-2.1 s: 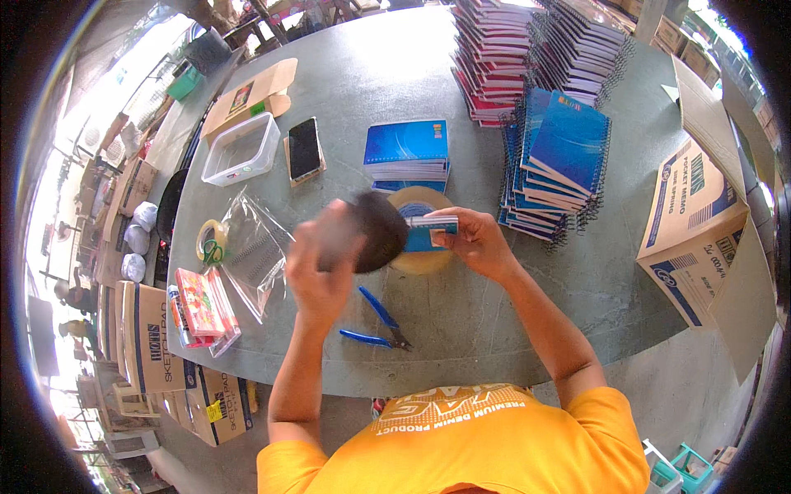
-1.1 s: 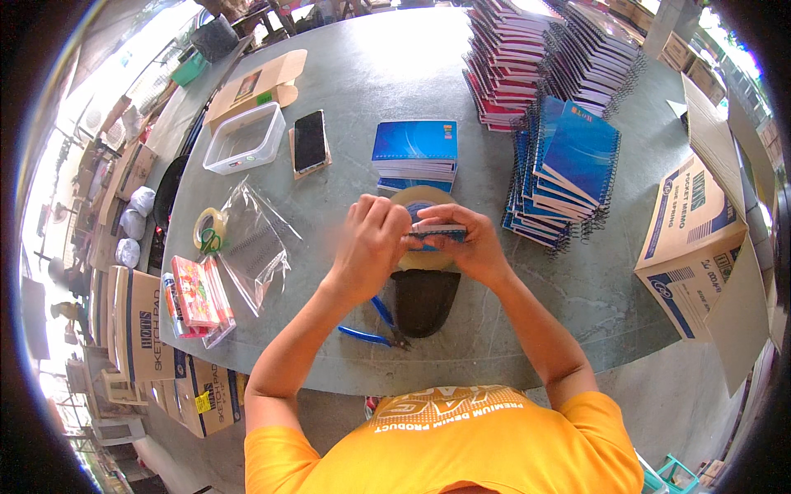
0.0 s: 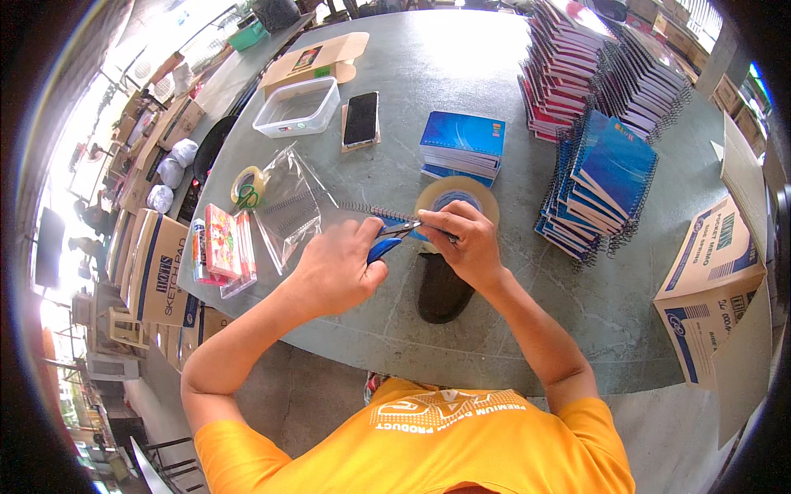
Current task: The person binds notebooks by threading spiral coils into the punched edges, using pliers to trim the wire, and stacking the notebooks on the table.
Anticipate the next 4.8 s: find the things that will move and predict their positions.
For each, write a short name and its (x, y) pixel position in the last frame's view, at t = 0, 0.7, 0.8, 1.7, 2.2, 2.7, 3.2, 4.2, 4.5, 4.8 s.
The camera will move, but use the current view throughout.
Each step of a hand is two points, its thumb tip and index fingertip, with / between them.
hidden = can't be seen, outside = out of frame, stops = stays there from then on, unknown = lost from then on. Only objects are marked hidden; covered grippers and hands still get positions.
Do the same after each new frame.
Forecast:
black rubber pad: (444, 291) (444, 291) (444, 291) (426, 200) (458, 308) (449, 298) stops
blue-handled pliers: (388, 237) (363, 246) stops
blue notebook: (420, 227) (449, 217) (446, 217) (468, 224) (441, 230) (472, 226) (483, 230) (485, 230) (477, 227) (637, 127)
left hand: (373, 261)/(371, 233) (445, 265)/(438, 252) (445, 269)/(437, 252) (422, 215)/(431, 182) (456, 296)/(461, 269) (464, 221)/(457, 207) (485, 220)/(472, 206) (488, 238)/(487, 220) (483, 224)/(479, 201) (429, 205)/(424, 188)
right hand: (422, 231)/(423, 217) (468, 217)/(468, 203) (468, 217)/(468, 204) (475, 231)/(464, 213) (470, 235)/(461, 217) (484, 224)/(479, 208) (487, 231)/(485, 225) (491, 237)/(490, 228) (493, 239)/(489, 218) (610, 171)/(619, 143)

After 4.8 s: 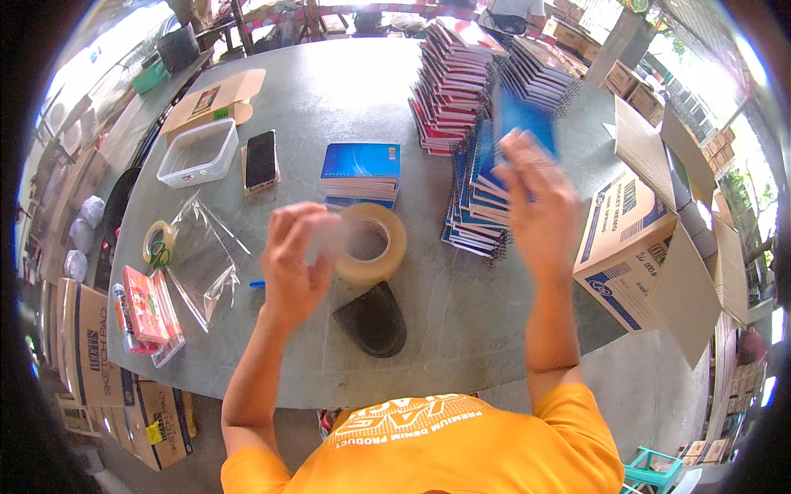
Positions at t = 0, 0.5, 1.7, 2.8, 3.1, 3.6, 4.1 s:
blue notebook: (522, 128) (508, 158) stops
blue notebook: (361, 161) (361, 161) (351, 243) (352, 245) (346, 246) (350, 244) (360, 237)
black spiral coil: hidden hidden (195, 260) (307, 262) (292, 255) (316, 245) (319, 245)
left hand: (336, 237)/(330, 222) (332, 258)/(327, 249) (228, 244)/(225, 242) (319, 268)/(317, 237) (295, 263)/(292, 247) (312, 250)/(311, 244) (315, 253)/(308, 246)
right hand: (500, 173)/(506, 147) (509, 136)/(525, 120) (362, 241)/(358, 230) (343, 240)/(347, 230) (340, 243)/(346, 238) (343, 246)/(344, 242) (330, 247)/(327, 237)

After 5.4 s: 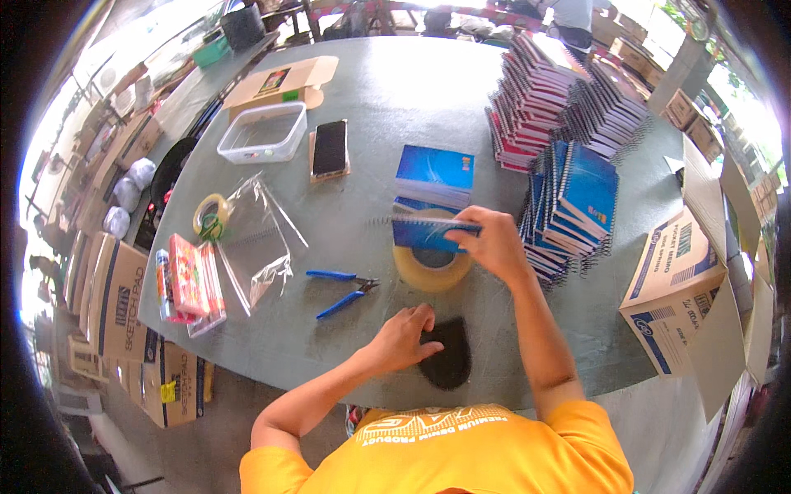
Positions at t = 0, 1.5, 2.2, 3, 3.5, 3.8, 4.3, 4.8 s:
black rubber pad: (446, 353) (420, 245) (436, 334) (426, 328) stops
blue notebook: (433, 233) (453, 249) (432, 249) (453, 246) (456, 245) (492, 162) (599, 193) (599, 193)
black spiral coil: (418, 222) (454, 243) (429, 244) (414, 234) (459, 238) (500, 133) hidden hidden
left hand: (432, 346)/(426, 319) (396, 238)/(405, 207) (430, 313)/(434, 290) (470, 250)/(475, 239) (458, 241)/(453, 212) (474, 163)/(469, 136) (569, 205)/(577, 171) (312, 233)/(313, 225)
right hand: (444, 240)/(449, 226) (441, 255)/(436, 239) (441, 259)/(431, 239) (453, 257)/(446, 254) (458, 251)/(452, 245) (500, 239)/(468, 225) (468, 263)/(454, 258) (438, 191)/(430, 181)

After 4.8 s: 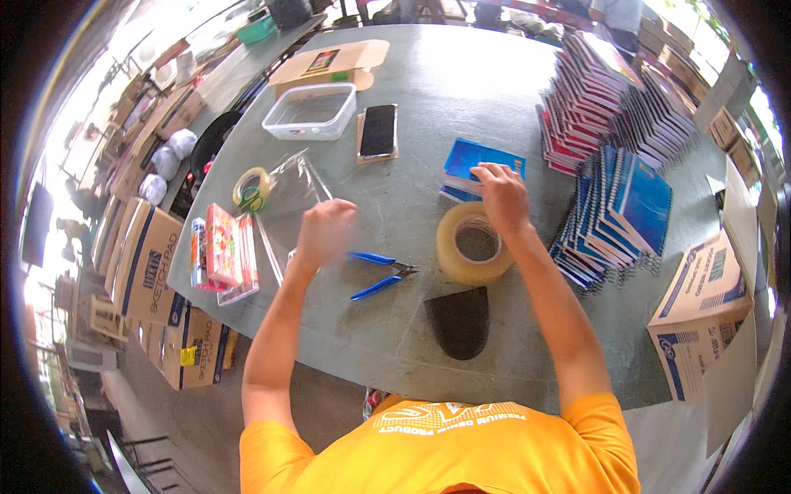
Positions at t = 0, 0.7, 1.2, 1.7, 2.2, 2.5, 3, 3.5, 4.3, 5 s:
blue notebook: (482, 162) (474, 162) (456, 230) (458, 240) (456, 236) (459, 238) (462, 239) (460, 241) (473, 244) (467, 242)
black spiral coil: hidden (294, 200) (368, 240) (398, 237) (401, 250) (403, 245) (393, 254) (431, 224) (435, 222) (427, 233)
left hand: (351, 215)/(352, 207) (304, 203)/(296, 197) (377, 243)/(373, 211) (404, 229)/(414, 227) (414, 259)/(420, 239) (403, 258)/(416, 245) (382, 217)/(371, 204) (428, 229)/(424, 225) (418, 227)/(413, 221) (436, 268)/(424, 248)
right hand: (481, 183)/(474, 172) (479, 182)/(480, 173) (476, 231)/(467, 218) (454, 245)/(457, 234) (447, 241)/(457, 228) (439, 237)/(456, 226) (440, 228)/(456, 226) (446, 227)/(447, 218) (433, 230)/(440, 215) (447, 232)/(450, 219)

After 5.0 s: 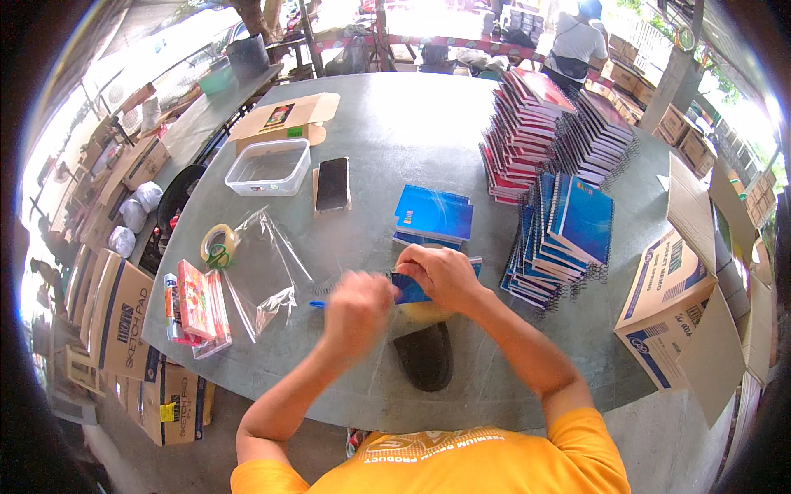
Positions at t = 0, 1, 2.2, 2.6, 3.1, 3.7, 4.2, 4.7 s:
black rubber pad: (425, 356) (353, 247) (416, 378) stops
blue notebook: (420, 283) (434, 277) (434, 281) (454, 285) (454, 288) (645, 208) (581, 223) (579, 223)
black spiral coil: (384, 278) (423, 270) (419, 274) (445, 279) (411, 282) hidden hidden hidden
left hand: (397, 310)/(383, 293) (358, 270)/(367, 229) (428, 367)/(432, 345) (441, 286)/(449, 270) (458, 290)/(463, 280) (457, 270)/(451, 242) (516, 160)/(527, 183) (525, 176)/(508, 167)
right hand: (403, 275)/(405, 263) (436, 287)/(431, 267) (433, 289)/(422, 277) (438, 293)/(434, 285) (446, 295)/(439, 285) (594, 234)/(609, 196) (608, 193)/(580, 185) (603, 225)/(596, 210)

